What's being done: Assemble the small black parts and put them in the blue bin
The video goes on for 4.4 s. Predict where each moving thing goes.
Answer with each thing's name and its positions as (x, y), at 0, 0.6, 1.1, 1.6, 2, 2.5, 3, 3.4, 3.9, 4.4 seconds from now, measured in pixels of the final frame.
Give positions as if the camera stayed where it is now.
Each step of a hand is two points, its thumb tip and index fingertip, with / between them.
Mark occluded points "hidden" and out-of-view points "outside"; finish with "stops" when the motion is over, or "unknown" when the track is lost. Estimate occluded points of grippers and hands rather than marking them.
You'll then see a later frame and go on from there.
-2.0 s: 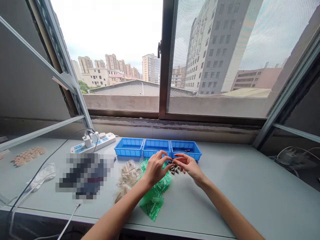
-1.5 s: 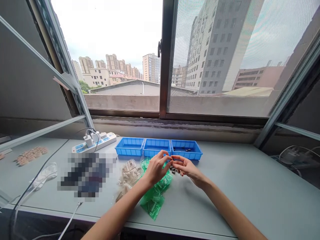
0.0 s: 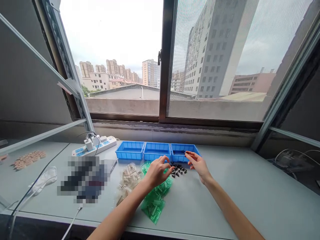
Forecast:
small black part: hidden hidden hidden hidden hidden hidden hidden hidden (179, 170) (176, 162)
left hand: (173, 168)/(169, 171) (171, 168)/(169, 171) (170, 169)/(170, 170) (169, 167)/(168, 171) (169, 166)/(168, 170) (172, 170)/(171, 173) (171, 170)/(170, 174) (174, 169)/(173, 171) (177, 173)/(173, 175) (175, 164)/(173, 164)
right hand: (185, 154)/(184, 153) (182, 160)/(180, 155) (177, 166)/(179, 169) (179, 172)/(177, 169) (179, 170)/(178, 169) (182, 172)/(181, 170) (181, 174)/(179, 171) (182, 173)/(181, 174) (179, 172)/(181, 173) (175, 163)/(176, 166)

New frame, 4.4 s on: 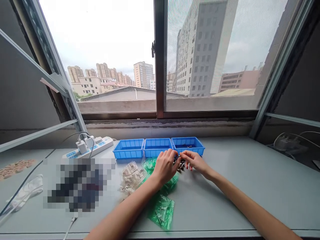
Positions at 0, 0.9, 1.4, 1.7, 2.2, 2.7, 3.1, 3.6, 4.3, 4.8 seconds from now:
small black part: (179, 155) (178, 153) (179, 152) (185, 147) (191, 145) (194, 143) hidden hidden hidden hidden
left hand: (179, 158)/(177, 157) (177, 155)/(178, 155) (178, 155)/(177, 155) (175, 157)/(175, 157) (180, 162)/(176, 166) (179, 163)/(177, 167) stops
right hand: (180, 155)/(180, 159) (179, 156)/(176, 152) (181, 154)/(176, 154) (184, 148)/(182, 149) (189, 144)/(189, 144) (193, 143)/(193, 142) (189, 147)/(188, 143) (182, 168)/(178, 161) (181, 168)/(179, 164) (182, 167)/(181, 164)

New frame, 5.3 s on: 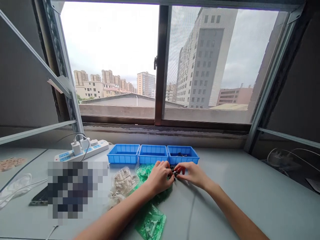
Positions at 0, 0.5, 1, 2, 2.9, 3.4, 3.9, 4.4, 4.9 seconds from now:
small black part: hidden hidden (174, 172) (173, 168) (172, 161) (173, 160) (173, 161) (189, 153) hidden
left hand: (173, 176)/(173, 179) (174, 176)/(174, 178) (173, 176)/(174, 179) (174, 175)/(173, 175) (172, 166)/(171, 166) (171, 165)/(172, 163) (174, 168)/(171, 164) (176, 174)/(174, 173) (173, 174)/(169, 172)
right hand: (178, 176)/(175, 174) (178, 177)/(175, 175) (176, 178)/(172, 175) (172, 170)/(172, 171) (173, 162)/(171, 159) (173, 163)/(172, 160) (174, 161)/(172, 161) (187, 152)/(187, 152) (182, 156)/(181, 156)

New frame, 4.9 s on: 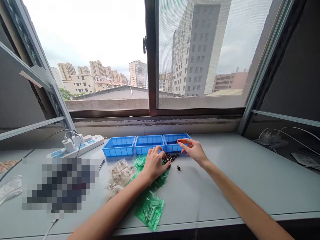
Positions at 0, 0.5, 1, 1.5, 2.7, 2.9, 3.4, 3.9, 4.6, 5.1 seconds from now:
green plastic bag of screws: (150, 210) (150, 210) (150, 210) (150, 210) (150, 210) (150, 210) (150, 210) (154, 211) (170, 184) hidden
small black part: (178, 168) (175, 165) (170, 157) (169, 155) (168, 149) (175, 143) (187, 138) hidden hidden hidden
left hand: (169, 162)/(165, 160) (169, 164)/(168, 164) (170, 162)/(168, 161) (168, 158)/(167, 155) (169, 153)/(168, 150) (175, 167)/(171, 162) (162, 224)/(172, 202) (168, 220)/(168, 208) (176, 183)/(175, 179) (158, 152)/(160, 151)
right hand: (177, 145)/(177, 145) (177, 166)/(175, 168) (170, 158)/(169, 158) (167, 156)/(168, 156) (171, 151)/(169, 150) (175, 143)/(173, 144) (187, 135)/(185, 137) (180, 140)/(180, 138) (176, 155)/(174, 154) (181, 157)/(177, 156)

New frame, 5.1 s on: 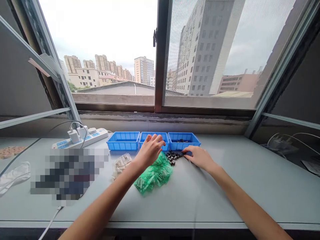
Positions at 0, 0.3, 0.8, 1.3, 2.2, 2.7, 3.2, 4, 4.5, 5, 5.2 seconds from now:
small black part: hidden (181, 154) (181, 154) (174, 147) (181, 143) (189, 140) hidden hidden hidden hidden hidden
small black part: hidden hidden hidden hidden hidden hidden hidden hidden (172, 156) (173, 150) (174, 149)
left hand: (162, 149)/(164, 148) (171, 152)/(170, 153) (171, 151)/(169, 151) (172, 150)/(172, 149) (168, 152)/(167, 153) (173, 155)/(169, 159) (172, 157)/(169, 160) (176, 159)/(176, 161) (174, 161)/(173, 165) (172, 156)/(174, 161) (172, 156)/(174, 158)
right hand: (185, 155)/(181, 154) (184, 155)/(181, 155) (184, 155)/(181, 154) (174, 150)/(172, 146) (180, 143)/(179, 144) (187, 140)/(186, 138) (175, 149)/(175, 148) (174, 163)/(174, 165) (172, 159)/(170, 158) (172, 151)/(171, 147) (174, 148)/(172, 146)

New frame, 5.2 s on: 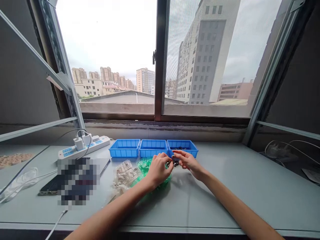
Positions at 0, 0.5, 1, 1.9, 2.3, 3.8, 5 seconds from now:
small black part: (174, 155) (172, 154) (170, 156) (188, 147) (189, 146) hidden hidden
left hand: (172, 163)/(174, 165) (171, 158)/(171, 158) (171, 157)/(170, 157) (174, 162)/(173, 166) (170, 160)/(169, 163) (171, 163)/(170, 164) (172, 164)/(171, 166)
right hand: (173, 155)/(171, 153) (171, 155)/(171, 153) (172, 158)/(169, 156) (186, 146)/(186, 145) (188, 147)/(188, 145) (179, 166)/(176, 166) (177, 165)/(175, 163)

